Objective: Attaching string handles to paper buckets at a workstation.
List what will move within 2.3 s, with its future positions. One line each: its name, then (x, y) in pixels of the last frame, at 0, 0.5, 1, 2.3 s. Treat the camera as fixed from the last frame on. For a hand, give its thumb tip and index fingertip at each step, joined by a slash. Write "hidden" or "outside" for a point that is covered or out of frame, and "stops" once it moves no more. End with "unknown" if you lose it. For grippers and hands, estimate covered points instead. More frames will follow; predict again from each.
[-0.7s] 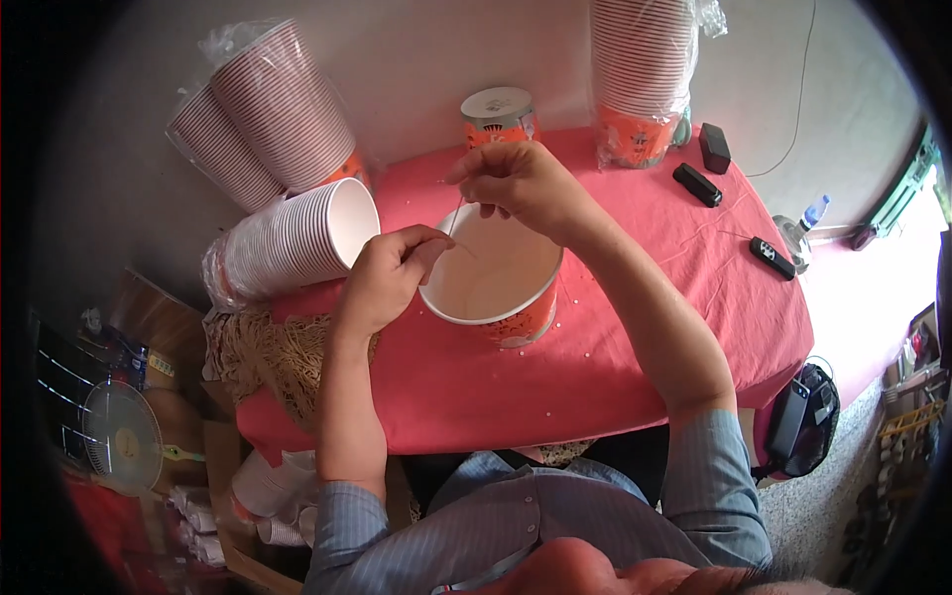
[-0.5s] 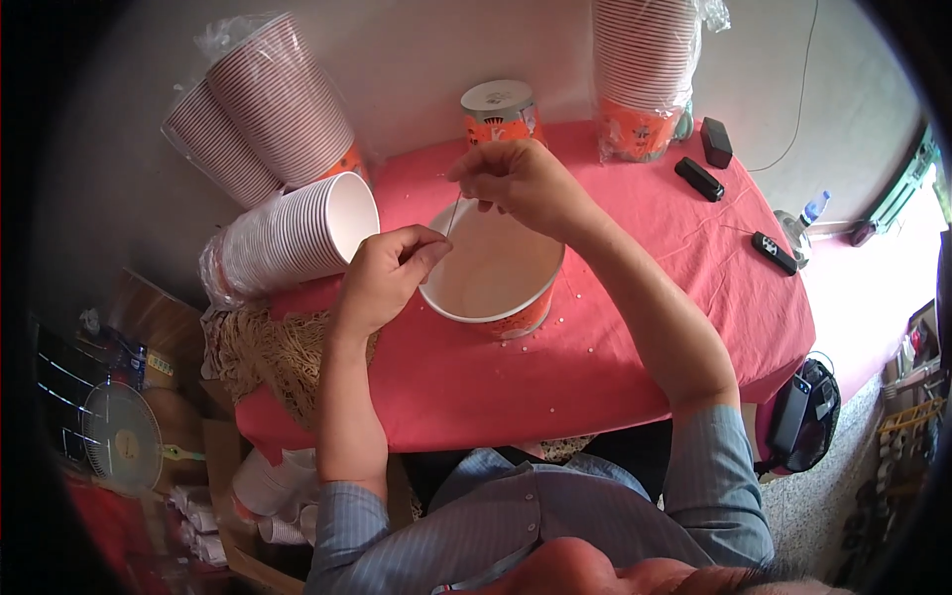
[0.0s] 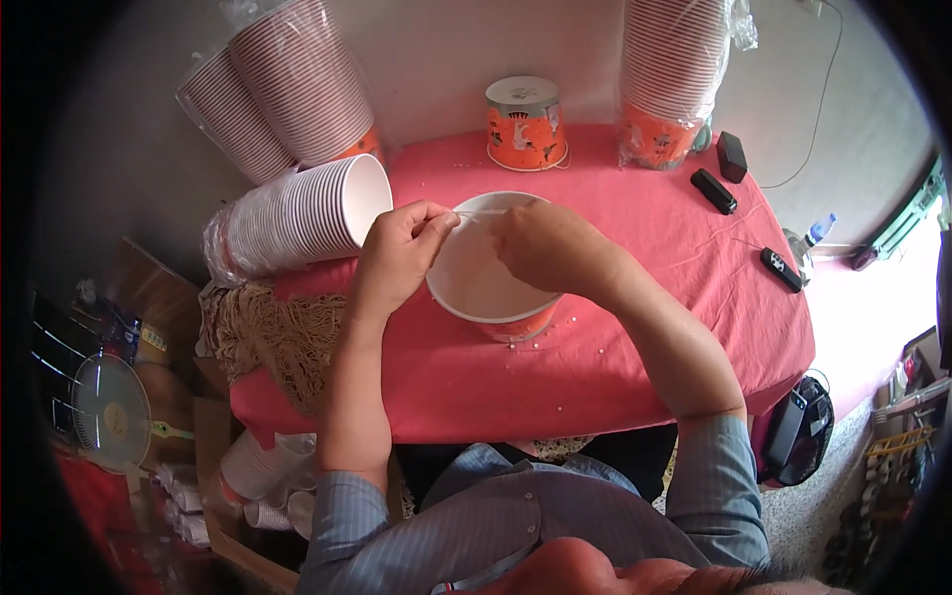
left hand: (452, 220)/(453, 227) (456, 226)/(458, 228) (449, 220)/(451, 231) (462, 238)/(459, 238)
right hand: (499, 251)/(502, 247) (481, 227)/(480, 218) (511, 165)/(516, 175) (489, 176)/(490, 179)

